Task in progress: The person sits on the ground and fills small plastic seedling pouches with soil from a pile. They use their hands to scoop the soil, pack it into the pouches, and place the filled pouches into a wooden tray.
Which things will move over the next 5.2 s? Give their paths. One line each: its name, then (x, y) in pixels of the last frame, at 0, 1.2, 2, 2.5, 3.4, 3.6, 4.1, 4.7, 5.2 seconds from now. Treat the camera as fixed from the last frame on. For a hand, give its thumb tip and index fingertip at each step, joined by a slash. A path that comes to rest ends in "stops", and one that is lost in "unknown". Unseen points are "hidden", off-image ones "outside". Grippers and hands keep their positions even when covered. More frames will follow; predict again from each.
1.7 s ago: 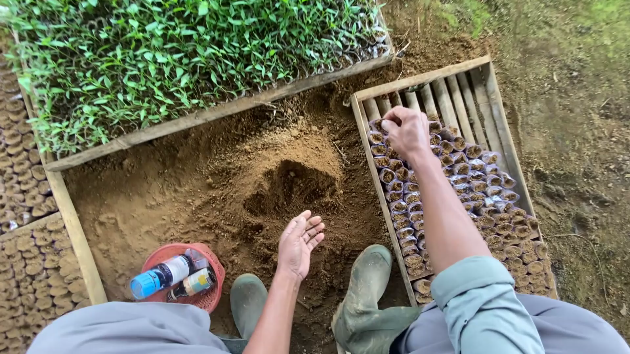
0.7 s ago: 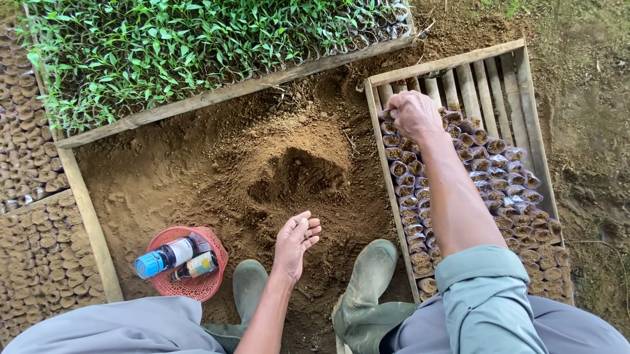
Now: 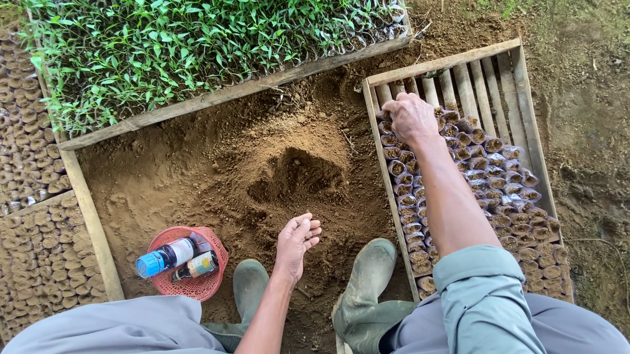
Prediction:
small clear plastic seedling pouch: hidden hidden hidden hidden (188, 267) (188, 251) (269, 225) (318, 214) (312, 212)
left hand: (307, 219)/(310, 214) (300, 226)/(303, 220) (253, 239)/(256, 233) (194, 280)/(202, 273) (176, 282)/(183, 281) (186, 249)/(202, 252) (262, 214)/(265, 217) (312, 212)/(313, 216) (299, 209)/(301, 214)
right hand: (398, 108)/(387, 113) (393, 111)/(386, 105) (271, 204)/(278, 202) (231, 256)/(236, 255) (211, 268)/(194, 261) (224, 254)/(200, 241) (286, 225)/(276, 216) (325, 204)/(322, 207) (313, 213)/(316, 213)

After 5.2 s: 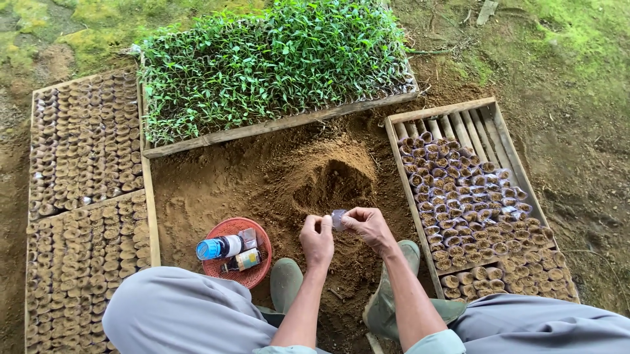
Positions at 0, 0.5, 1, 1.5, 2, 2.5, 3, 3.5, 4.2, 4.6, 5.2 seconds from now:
left hand: (327, 218)/(329, 223) (335, 219)/(336, 224) (333, 219)/(334, 225) (334, 229)/(336, 230) (327, 226)/(333, 224) (324, 222)/(319, 216) (339, 223)/(329, 215) (326, 224)/(323, 213) (335, 221)/(336, 222) (333, 221)/(330, 216) (327, 222)/(328, 222)
right hand: (340, 218)/(342, 220) (333, 229)/(336, 229) (341, 223)/(340, 222) (334, 225)/(332, 223) (330, 228)/(325, 227) (332, 223)/(330, 224) (340, 219)/(342, 226) (346, 210)/(344, 220) (344, 213)/(344, 221) stops

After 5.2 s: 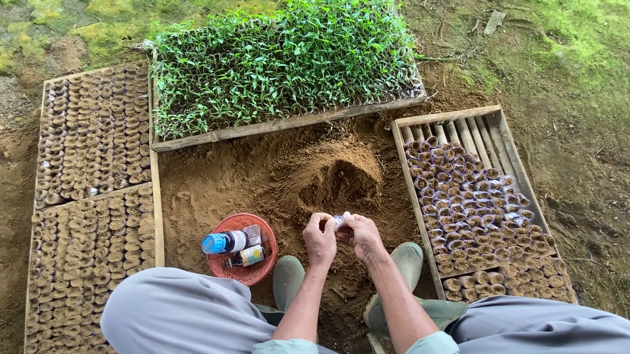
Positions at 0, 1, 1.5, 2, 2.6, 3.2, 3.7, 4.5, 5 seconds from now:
small clear plastic seedling pouch: (340, 220) (337, 217) (339, 219) (332, 217) (333, 218) (334, 226) (330, 224) (307, 219) (313, 217)
left hand: (331, 222)/(333, 222) (330, 215)/(327, 218) (335, 220)/(334, 220) (330, 222)/(329, 224) (333, 224)/(336, 226) (331, 224)/(333, 227) (328, 228)/(328, 231) (301, 224)/(305, 226) (307, 222)/(311, 224)
right hand: (345, 213)/(346, 222) (345, 210)/(346, 218) (343, 212)/(343, 220) (330, 220)/(333, 224) (335, 219)/(341, 217) (338, 225)/(333, 221) (336, 224)/(332, 223) (321, 214)/(324, 208) (336, 212)/(331, 212)

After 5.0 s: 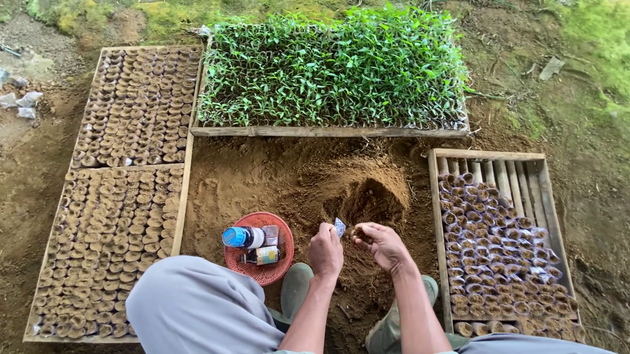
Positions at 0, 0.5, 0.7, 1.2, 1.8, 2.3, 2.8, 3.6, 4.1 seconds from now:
small clear plastic seedling pouch: (340, 227) (346, 227) (345, 228) (351, 229) (333, 226) (341, 232) (349, 235) stops
left hand: (333, 231)/(336, 234) (343, 230)/(344, 235) (344, 229)/(346, 234) (349, 230)/(352, 236) (327, 226)/(330, 227) (335, 232)/(340, 237) (345, 232)/(348, 239) (349, 233)/(353, 238) (340, 234)/(346, 238)
right hand: (364, 227)/(358, 226) (357, 228)/(351, 226) (358, 229)/(351, 225) (352, 234)/(356, 231) (347, 264)/(369, 266) (344, 265)/(341, 264) (367, 232)/(360, 227) (355, 239)/(356, 237) (358, 237)/(356, 236)

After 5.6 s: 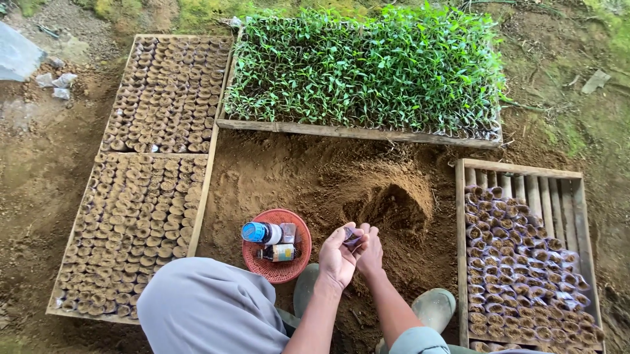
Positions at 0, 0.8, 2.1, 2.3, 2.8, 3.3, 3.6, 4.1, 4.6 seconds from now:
small clear plastic seedling pouch: (351, 239) (366, 235) (369, 235) (369, 235) (369, 239) (369, 244) (373, 239) (359, 234) (356, 234)
left hand: (339, 229)/(350, 224) (352, 221)/(362, 223) (359, 222)/(367, 223) (359, 223)/(367, 223) (355, 230)/(365, 227) (356, 227)/(370, 227) (363, 230)/(371, 231) (349, 226)/(364, 220) (342, 224)/(358, 222)
right hand: (355, 241)/(360, 233) (394, 226)/(386, 227) (390, 247)/(383, 230) (395, 254)/(386, 231) (388, 239)/(383, 232) (375, 242)/(375, 241) (374, 245)/(375, 245) (381, 263)/(388, 269) (355, 261)/(359, 258)

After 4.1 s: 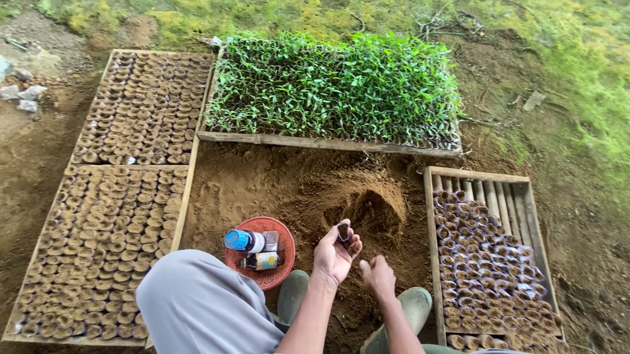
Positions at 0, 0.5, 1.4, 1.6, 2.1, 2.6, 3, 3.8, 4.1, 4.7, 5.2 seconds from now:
small clear plastic seedling pouch: (344, 233) (341, 233) (356, 234) (356, 232) (358, 233) (365, 240) (368, 239) (359, 234) (359, 236) (344, 236) (343, 235)
left hand: (334, 226)/(347, 220) (327, 224)/(342, 221) (343, 225)/(355, 221) (344, 224)/(356, 221) (346, 226)/(357, 224) (356, 227)/(370, 226) (359, 230)/(371, 231) (349, 226)/(365, 225) (349, 228)/(362, 227) (326, 226)/(346, 225) (325, 226)/(344, 225)
right hand: (364, 263)/(371, 269) (339, 264)/(342, 261) (373, 232)/(364, 228) (372, 235)/(362, 229) (369, 236)/(359, 228) (370, 237)/(364, 233) (370, 239)/(368, 237) (355, 233)/(364, 222) (358, 230)/(363, 224) (348, 272)/(354, 275) (370, 250)/(370, 245)

